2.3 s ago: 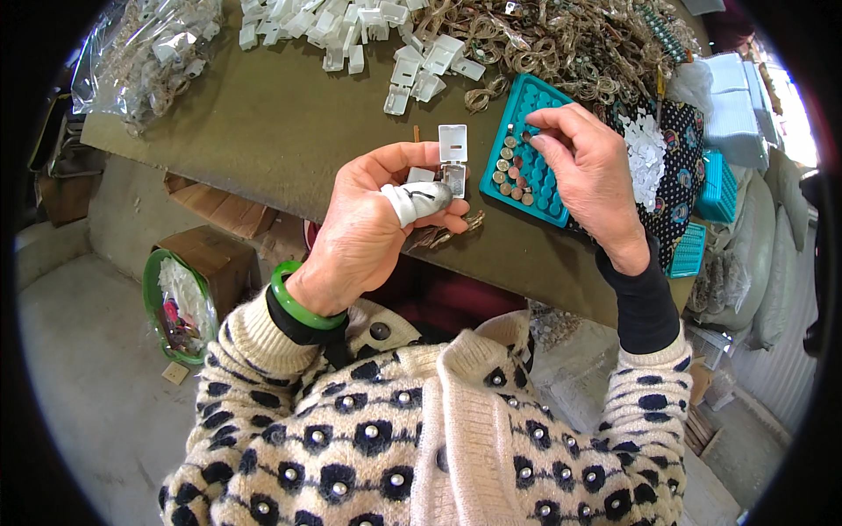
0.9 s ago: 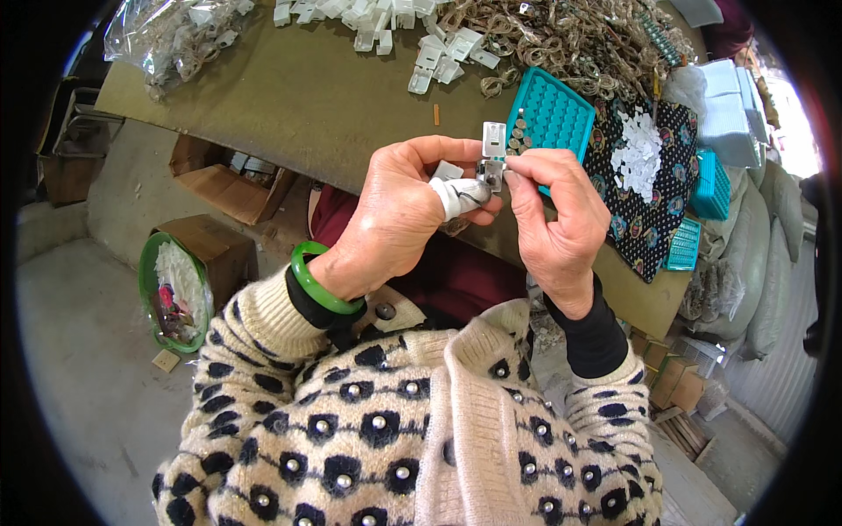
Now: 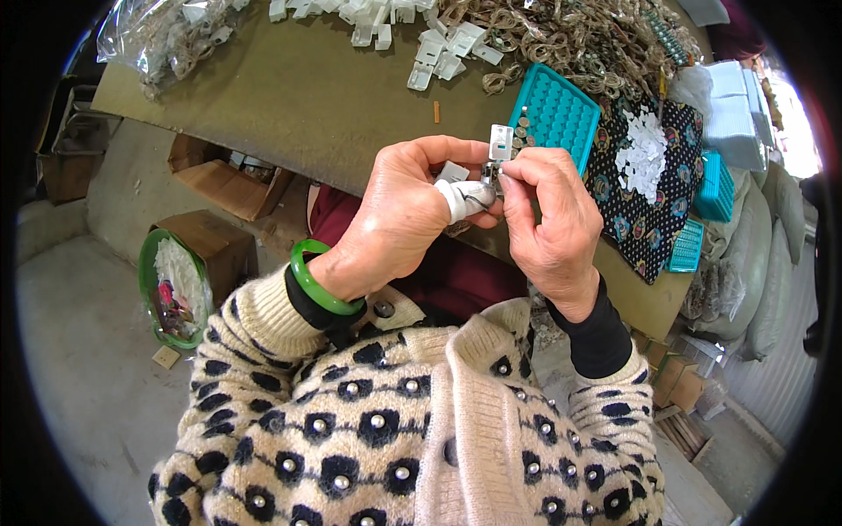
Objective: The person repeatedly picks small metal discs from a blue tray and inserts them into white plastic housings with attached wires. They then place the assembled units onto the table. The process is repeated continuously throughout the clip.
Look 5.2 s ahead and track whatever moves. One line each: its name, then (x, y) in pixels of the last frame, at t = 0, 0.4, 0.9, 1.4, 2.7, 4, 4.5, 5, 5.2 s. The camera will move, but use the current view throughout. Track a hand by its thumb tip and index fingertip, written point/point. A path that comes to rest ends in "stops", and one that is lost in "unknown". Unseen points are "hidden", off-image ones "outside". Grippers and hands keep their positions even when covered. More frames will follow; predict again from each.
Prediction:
white plastic housing with wire: (496, 163) (490, 147) (504, 163) (508, 155) (493, 157) (500, 156) (504, 166) (487, 155) (478, 154)
white plastic housing with wire: (453, 172) (444, 156) (462, 175) (467, 164) (451, 161) (457, 162) (462, 175) (445, 167) hidden
small metal disc: (499, 170) (519, 162) (500, 177) (510, 174) hidden hidden hidden hidden hidden
small metal disc: hidden hidden hidden hidden (551, 137) (528, 163) (512, 168) hidden hidden
left hand: (491, 183)/(491, 155) (483, 166)/(484, 131) (500, 188)/(498, 160) (503, 177)/(500, 152) (486, 170)/(485, 143) (495, 173)/(493, 145) (498, 186)/(496, 156) (480, 173)/(480, 158) (473, 164)/(477, 149)
right hand: (511, 175)/(514, 166) (523, 173)/(525, 162) (512, 185)/(515, 171) (530, 175)/(532, 167) (560, 141)/(556, 131) (540, 170)/(543, 157) (526, 177)/(525, 160) (504, 178)/(496, 164) (540, 135)/(530, 110)

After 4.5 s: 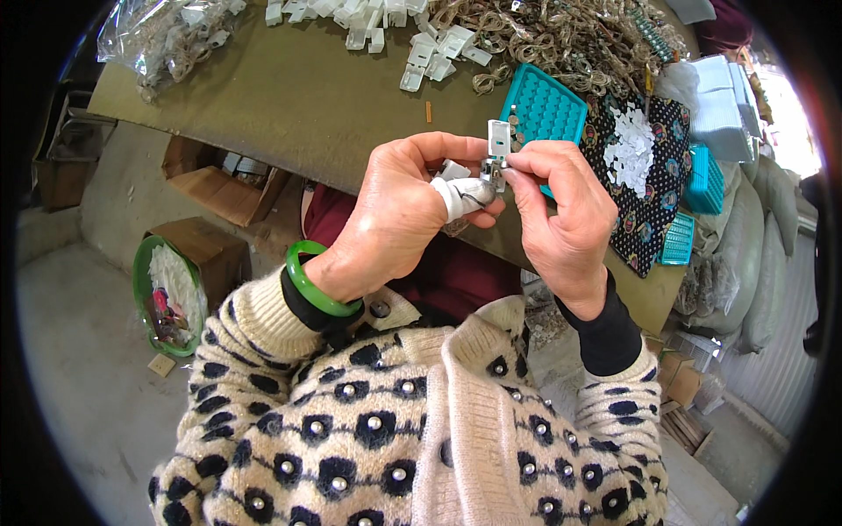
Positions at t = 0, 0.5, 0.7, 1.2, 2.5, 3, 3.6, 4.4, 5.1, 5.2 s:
white plastic housing with wire: (495, 162) (478, 152) (469, 151) (488, 135) (497, 156) (490, 151) (497, 164) (491, 166) (464, 161) (468, 161)
white plastic housing with wire: (454, 171) (437, 164) hidden hidden hidden hidden hidden hidden hidden hidden
small metal disc: hidden hidden hidden (523, 125) (497, 174) hidden hidden hidden hidden hidden
left hand: (489, 180)/(487, 153) (472, 169)/(471, 155) (465, 159)/(468, 146) (463, 139)/(477, 121) (466, 163)/(483, 149) (466, 166)/(474, 152) (468, 160)/(476, 150) (459, 157)/(466, 151) (447, 162)/(458, 139) (447, 161)/(462, 139)
right hand: (516, 171)/(514, 154) (495, 174)/(486, 160) (529, 132)/(519, 108) (530, 131)/(534, 121) (501, 175)/(510, 166) (498, 159)/(496, 104) (514, 148)/(524, 134) (478, 182)/(491, 148) (604, 177)/(607, 167) (619, 178)/(622, 173)

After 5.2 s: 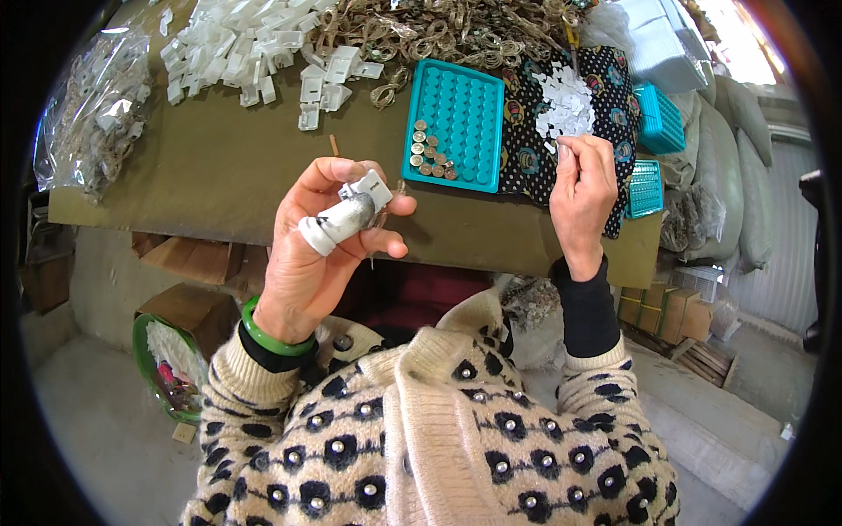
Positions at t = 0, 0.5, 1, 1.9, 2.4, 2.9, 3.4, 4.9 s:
white plastic housing with wire: (371, 191) (402, 193) (405, 202) (389, 202) (393, 199) (402, 200) (399, 202) hidden
small white plastic tab: (555, 142) (545, 154) (429, 197) (404, 194) (403, 198) (411, 189) (408, 189) hidden
left hand: (348, 200)/(362, 169) (373, 195)/(401, 161) (380, 191)/(400, 171) (359, 191)/(386, 170) (365, 186)/(391, 171) (379, 184)/(402, 173) (378, 185)/(399, 173) (334, 143)/(354, 122)
right hand: (558, 147)/(560, 140) (549, 160)/(549, 156) (447, 198)/(443, 190) (426, 190)/(411, 184) (427, 192)/(411, 188) (432, 192)/(423, 183) (425, 188)/(421, 182) (463, 99)/(440, 76)

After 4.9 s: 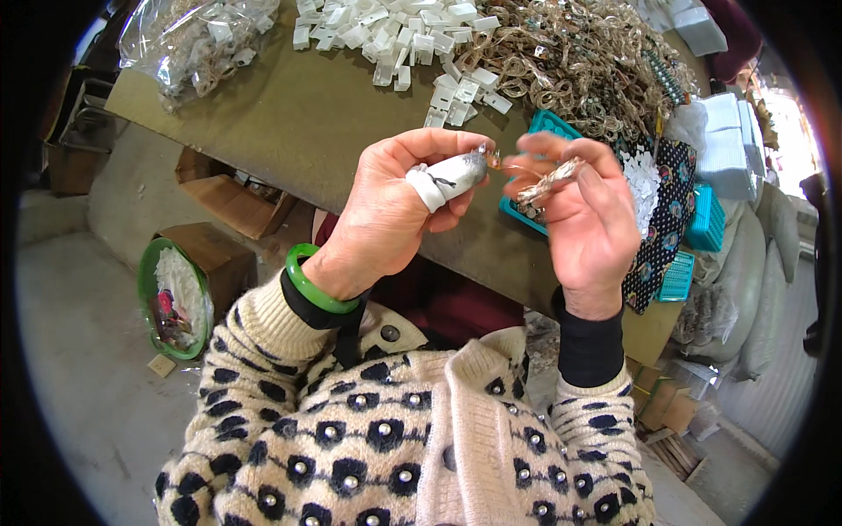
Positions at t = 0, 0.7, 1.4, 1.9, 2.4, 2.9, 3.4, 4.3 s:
coiled wire with small circuit board: (542, 181) (517, 199) (487, 211) (486, 196) (506, 203) (516, 186) (517, 205) (495, 207)
white hinged plastic housing: (437, 114) (437, 114) (437, 114) (437, 114) (445, 128) (501, 181) (488, 177) (484, 185)
left hand: (472, 158)/(488, 145) (488, 201)/(497, 186) (444, 200)/(472, 207) (451, 178)/(453, 163) (432, 136)/(424, 124) (485, 206)/(504, 178) (461, 199)/(483, 161) (478, 202)/(473, 182)
right hand: (590, 167)/(578, 141) (521, 200)/(525, 188) (503, 217)/(508, 214) (487, 206)/(495, 192) (513, 199)/(509, 191) (522, 193)/(526, 183) (527, 213)/(530, 212) (508, 219)/(505, 215)

